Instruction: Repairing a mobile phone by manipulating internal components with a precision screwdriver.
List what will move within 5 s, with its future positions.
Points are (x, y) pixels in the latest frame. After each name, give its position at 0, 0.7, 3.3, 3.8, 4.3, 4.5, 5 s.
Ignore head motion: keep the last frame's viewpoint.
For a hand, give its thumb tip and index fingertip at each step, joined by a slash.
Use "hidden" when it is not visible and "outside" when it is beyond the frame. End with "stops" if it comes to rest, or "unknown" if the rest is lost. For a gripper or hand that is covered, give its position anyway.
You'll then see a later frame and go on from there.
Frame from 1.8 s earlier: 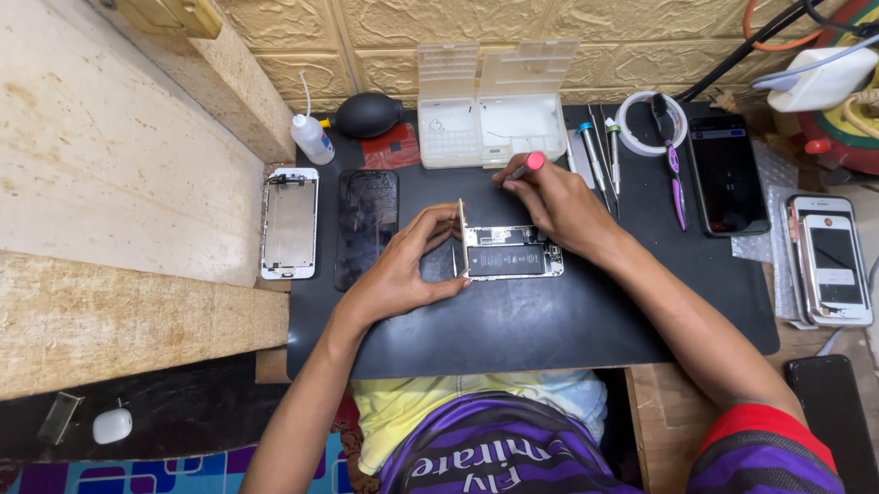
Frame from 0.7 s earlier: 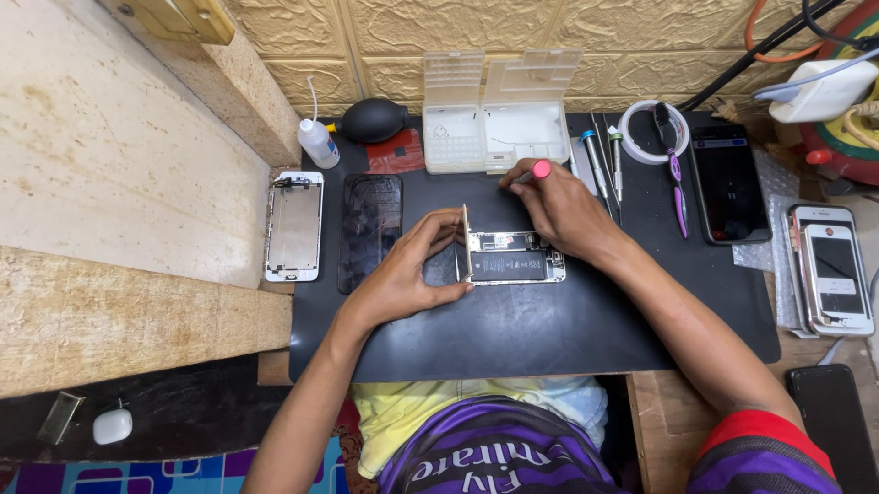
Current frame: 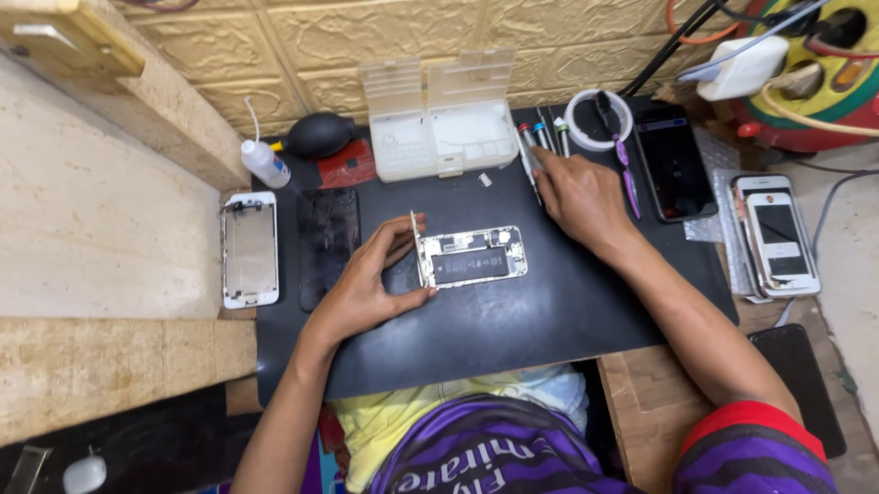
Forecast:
right hand: (538, 172)/(535, 153) (427, 262)/(436, 239) unknown

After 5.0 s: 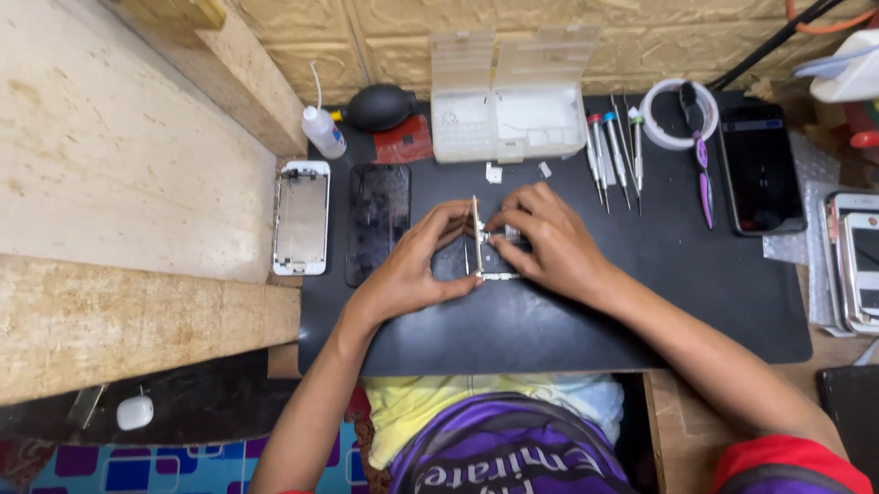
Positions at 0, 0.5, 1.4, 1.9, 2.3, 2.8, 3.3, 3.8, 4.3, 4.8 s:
phone screen assembly with cream frame: (477, 237) (476, 233) (476, 232) (477, 235) (477, 233) (476, 234) (474, 234) (477, 233) (478, 232) (456, 238)

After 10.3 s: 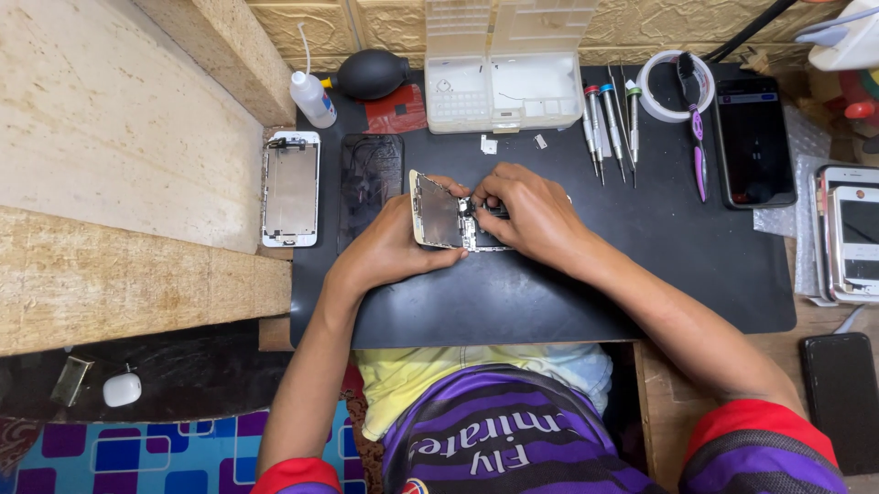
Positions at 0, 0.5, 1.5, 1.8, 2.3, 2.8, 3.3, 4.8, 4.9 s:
phone screen assembly with cream frame: (435, 211) (435, 211) (434, 211) (431, 211) (431, 210) (430, 208) (392, 160) (425, 185) (425, 185)
open phone body with battery: (489, 235) (489, 235) (489, 235) (489, 235) (489, 235) (489, 235) (522, 224) (521, 216) (522, 216)
left hand: (461, 253)/(463, 192) (460, 253)/(462, 193) (459, 252)/(461, 189) (458, 253)/(461, 188) (457, 252)/(462, 190) (456, 251)/(457, 188) (433, 211)/(443, 168) (427, 213)/(398, 187) (428, 212)/(396, 186)
right hand: (476, 215)/(485, 209) (484, 212)/(486, 210) (485, 210)/(487, 208) (486, 210)/(486, 208) (493, 217)/(490, 203) (503, 212)/(499, 202) (560, 202)/(557, 192) (542, 245)/(557, 207) (543, 244)/(559, 209)

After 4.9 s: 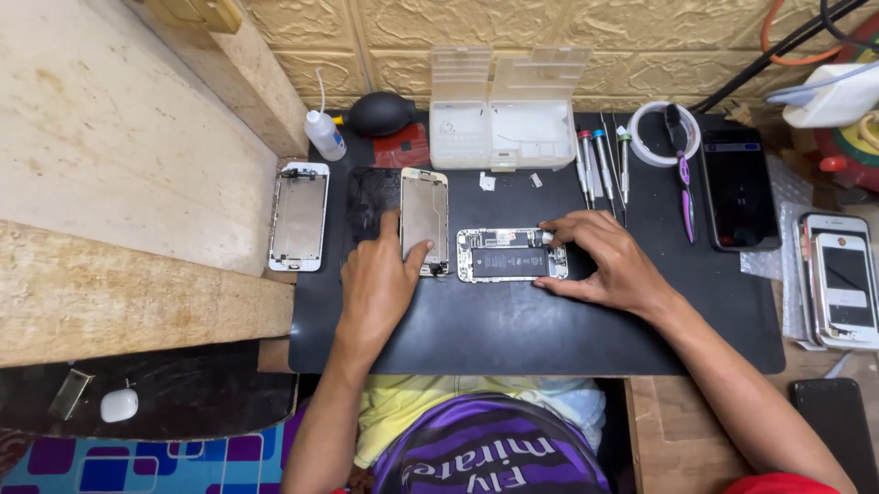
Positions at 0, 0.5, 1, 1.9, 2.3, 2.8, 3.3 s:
phone screen assembly with cream frame: (424, 221) (427, 222) (430, 221) (434, 199) stops
left hand: (427, 246)/(398, 220) (434, 246)/(399, 219) (438, 250)/(401, 215) (481, 294)/(475, 212) (475, 280)/(477, 216) (477, 279)/(476, 227) (481, 279)/(473, 227)
right hand: (535, 280)/(550, 248) (536, 276)/(558, 251) (537, 277)/(560, 252) (533, 278)/(539, 232) (531, 276)/(532, 237) (533, 275)/(536, 236) (537, 242)/(537, 229)

